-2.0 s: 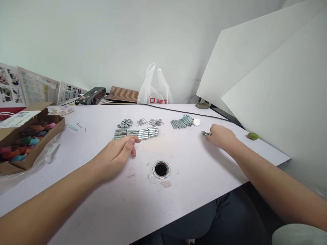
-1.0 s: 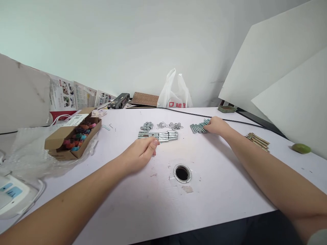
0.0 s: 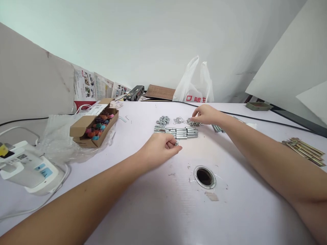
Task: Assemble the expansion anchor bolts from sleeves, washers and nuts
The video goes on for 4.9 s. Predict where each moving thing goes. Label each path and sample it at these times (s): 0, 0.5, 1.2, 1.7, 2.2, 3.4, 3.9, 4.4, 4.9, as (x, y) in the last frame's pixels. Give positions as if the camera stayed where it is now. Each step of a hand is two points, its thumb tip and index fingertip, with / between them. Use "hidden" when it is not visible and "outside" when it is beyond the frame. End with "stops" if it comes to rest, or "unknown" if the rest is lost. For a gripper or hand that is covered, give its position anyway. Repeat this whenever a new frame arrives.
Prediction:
silver metal sleeve: hidden hidden hidden hidden (194, 127) (184, 143) (174, 138) (176, 140) (177, 144)
right hand: (190, 120)/(193, 120) (191, 122)/(195, 125) (179, 142)/(191, 144) (188, 121)/(189, 121) (196, 128)/(198, 127) (188, 144)/(197, 147) (182, 143)/(185, 147) (183, 146)/(187, 150) (189, 133)/(184, 139)

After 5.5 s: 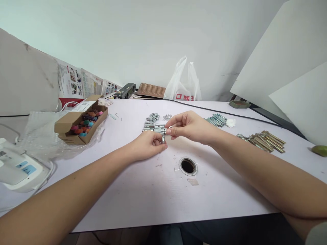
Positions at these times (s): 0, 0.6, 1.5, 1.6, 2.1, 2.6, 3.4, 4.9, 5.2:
small silver washer: hidden hidden hidden hidden (170, 112) (159, 136) (160, 138) hidden hidden
left hand: (167, 146)/(164, 149) (166, 147)/(163, 149) (166, 147)/(161, 150) (166, 147)/(160, 150) (164, 145)/(156, 148) (165, 146)/(159, 147) stops
right hand: (167, 133)/(165, 130) (160, 138)/(153, 140) (174, 117)/(174, 118) (171, 117)/(171, 117) (169, 113)/(172, 116) (160, 134)/(160, 139) (163, 120)/(167, 124) (163, 141)/(164, 140) (162, 137)/(163, 137)

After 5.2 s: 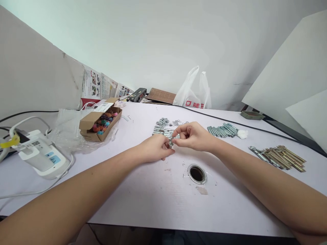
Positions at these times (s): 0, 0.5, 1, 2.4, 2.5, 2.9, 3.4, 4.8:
silver anchor bolt: (171, 144) (169, 143) (171, 142) (170, 144) (171, 144) (218, 154) (250, 146) hidden
left hand: (174, 152)/(168, 152) (174, 152)/(166, 155) (172, 151)/(167, 153) (173, 153)/(167, 154) (170, 153)/(165, 156) (177, 155)/(169, 154) (176, 153)/(169, 155) (176, 140)/(172, 143)
right hand: (173, 142)/(173, 141) (172, 144)/(168, 142) (170, 151)/(168, 137) (181, 136)/(181, 145) (170, 150)/(169, 142) (214, 150)/(220, 155) (247, 147)/(247, 142) (180, 121)/(179, 122)

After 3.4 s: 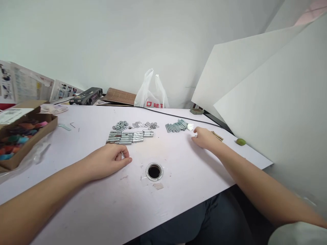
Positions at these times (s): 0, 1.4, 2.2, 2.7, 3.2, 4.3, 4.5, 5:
silver metal sleeve: hidden hidden hidden hidden (148, 130) (124, 145) stops
left hand: (134, 158)/(128, 162) (133, 145)/(130, 149) (132, 148)/(126, 153) (131, 150)/(127, 153) (132, 149)/(127, 154) (130, 153)/(128, 155) (129, 153)/(127, 154) (131, 149)/(125, 157)
right hand: (194, 138)/(194, 133) (140, 124)/(140, 124) (150, 131)/(151, 130) (147, 127)/(151, 128) (148, 132)/(151, 131) (148, 119)/(149, 118) (153, 128)/(155, 127) (151, 130)/(151, 128)

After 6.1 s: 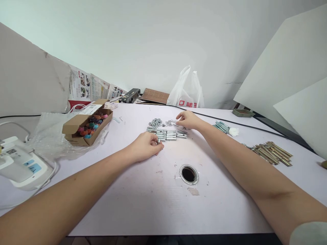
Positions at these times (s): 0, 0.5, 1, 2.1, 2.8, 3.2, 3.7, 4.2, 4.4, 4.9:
small silver washer: hidden (174, 124) (174, 119) (156, 138) (158, 141) hidden hidden hidden hidden hidden
silver hex nut: hidden hidden hidden hidden hidden hidden (160, 124) (159, 138) stops
right hand: (178, 123)/(177, 121) (176, 128)/(175, 127) (174, 122)/(174, 122) (158, 137)/(159, 141) (161, 137)/(172, 137) (165, 126)/(167, 125) (161, 127)/(162, 129) (161, 139)/(161, 140) (161, 142)/(160, 141) (163, 138)/(174, 139)

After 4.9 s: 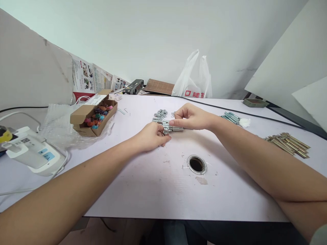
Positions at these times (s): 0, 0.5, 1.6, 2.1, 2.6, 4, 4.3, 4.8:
silver anchor bolt: (166, 131) (165, 132) (166, 133) (181, 142) hidden hidden hidden hidden
silver metal sleeve: hidden hidden hidden hidden hidden hidden (187, 128) (174, 129)
left hand: (172, 138)/(167, 141) (173, 139)/(167, 141) (173, 141)/(168, 142) (180, 151)/(173, 146) (176, 147)/(173, 146) (175, 132)/(170, 137) (170, 137)/(167, 140) (169, 141)/(165, 144)
right hand: (171, 127)/(181, 129) (172, 109)/(185, 130) (175, 104)/(184, 126) (184, 137)/(194, 142) unknown

